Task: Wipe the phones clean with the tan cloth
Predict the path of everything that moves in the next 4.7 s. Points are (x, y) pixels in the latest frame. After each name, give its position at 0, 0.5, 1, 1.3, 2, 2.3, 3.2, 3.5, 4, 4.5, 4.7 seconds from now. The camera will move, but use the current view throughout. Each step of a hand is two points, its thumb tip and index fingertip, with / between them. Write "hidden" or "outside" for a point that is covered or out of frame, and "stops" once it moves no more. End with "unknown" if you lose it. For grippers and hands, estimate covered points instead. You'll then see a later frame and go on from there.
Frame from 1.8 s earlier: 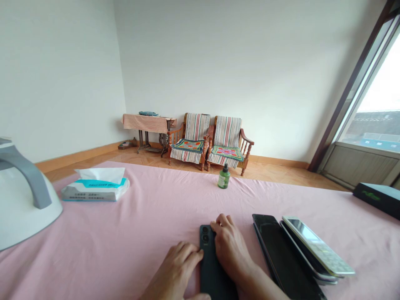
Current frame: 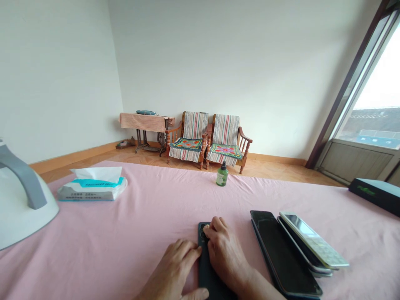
tan cloth: hidden hidden hidden (204, 230) hidden hidden (212, 233) (214, 233) (217, 233) (214, 229) (214, 237)
right hand: (215, 238)/(205, 243) (215, 240)/(202, 242) (212, 241)/(203, 248) (213, 243)/(203, 246) (215, 240)/(205, 244) (216, 241)/(206, 247) (222, 245)/(209, 249) (233, 229)/(221, 227) (225, 239)/(215, 243) (224, 241)/(212, 248) (224, 242)/(209, 246)

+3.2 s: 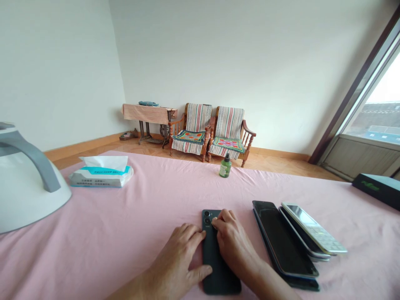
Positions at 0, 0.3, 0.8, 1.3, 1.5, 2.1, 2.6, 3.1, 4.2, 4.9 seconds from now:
tan cloth: (215, 220) (217, 220) (220, 220) (217, 216) (217, 223) (214, 221) (212, 215) (227, 230) (212, 215) (211, 220)
right hand: (224, 230)/(212, 234) (236, 216)/(224, 214) (227, 225)/(217, 229) (227, 227)/(215, 233) (226, 228)/(212, 231) (223, 226)/(208, 225) (222, 227)/(207, 225) (223, 217)/(217, 220) (221, 224)/(209, 227) (218, 230)/(205, 226)

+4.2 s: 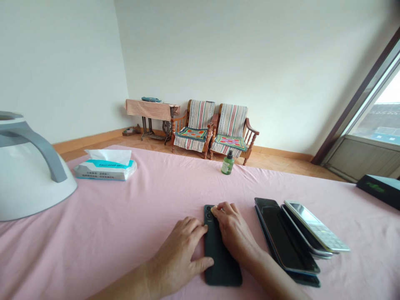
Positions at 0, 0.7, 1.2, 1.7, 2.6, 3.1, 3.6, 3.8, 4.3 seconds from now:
tan cloth: (214, 210) (213, 215) hidden hidden hidden (211, 237) (218, 242) (221, 244) (221, 241)
left hand: (212, 264)/(213, 231) (210, 259)/(209, 225) (210, 261)/(210, 225) (210, 259)/(210, 223) (212, 293)/(209, 223) (212, 294)/(209, 221) (212, 293)/(207, 218) (211, 292)/(205, 214) (212, 293)/(210, 219)
right hand: (222, 219)/(211, 221) (220, 225)/(207, 220) (215, 224)/(203, 224) (213, 224)/(203, 225) (220, 244)/(203, 239) (226, 256)/(205, 249) (229, 254)/(216, 251) (225, 258)/(217, 254) (227, 253)/(216, 252)

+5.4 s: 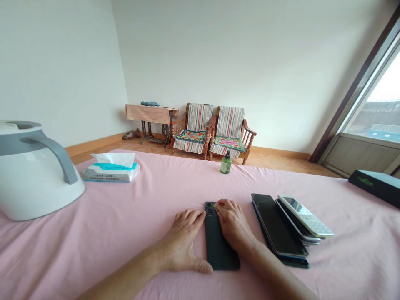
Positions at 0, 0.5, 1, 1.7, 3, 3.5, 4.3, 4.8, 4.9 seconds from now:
tan cloth: hidden (226, 250) (243, 256) (244, 258) (232, 246) (242, 235) (231, 245) stops
right hand: (220, 211)/(213, 210) (226, 264)/(210, 246) (241, 234)/(233, 229) (240, 231)/(234, 234) (229, 240)/(228, 245) (242, 235)/(244, 243) (229, 247)/(224, 244) (234, 235)/(231, 243) (234, 237)/(233, 242)

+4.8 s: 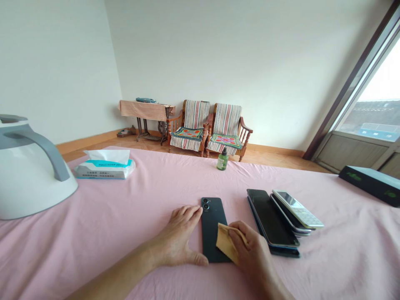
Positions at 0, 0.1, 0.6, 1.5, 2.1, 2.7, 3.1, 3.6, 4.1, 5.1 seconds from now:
tan cloth: (227, 241) (227, 240) (229, 240) (215, 216) (210, 204) (209, 208) (205, 200) (204, 210) (209, 241) (222, 253)
left hand: (211, 267)/(206, 211) (211, 267)/(206, 211) (211, 267)/(205, 211) (210, 267)/(206, 212) (212, 270)/(207, 212) (208, 263)/(205, 211) (201, 261)/(205, 213) (207, 269)/(205, 211) (209, 264)/(207, 210) (210, 264)/(207, 209)
right hand: (229, 229)/(227, 237) (230, 230)/(228, 236) (229, 242)/(225, 246) (219, 220)/(213, 225) (213, 209)/(206, 215) (211, 211)/(204, 216) (210, 204)/(200, 205) (212, 219)/(201, 221) (220, 241)/(210, 255) (233, 256)/(224, 272)

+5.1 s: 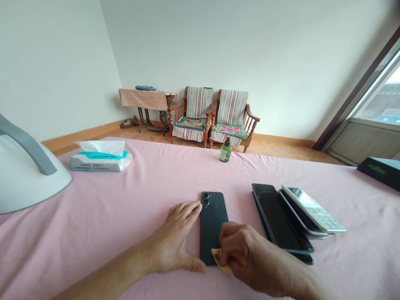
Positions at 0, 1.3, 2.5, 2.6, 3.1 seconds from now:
dark smartphone with two camera lenses: (214, 226) (214, 226) (202, 208) stops
tan cloth: (220, 259) (215, 202) (229, 241) (230, 240) (225, 238)
left hand: (207, 269)/(206, 206) (210, 275)/(205, 208) (203, 229)/(208, 208) (202, 226)/(206, 208) (198, 209)/(194, 216)
right hand: (234, 263)/(222, 282) (224, 207)/(215, 209) (221, 223)/(219, 223) (220, 222)/(219, 223) (230, 241)/(225, 248)

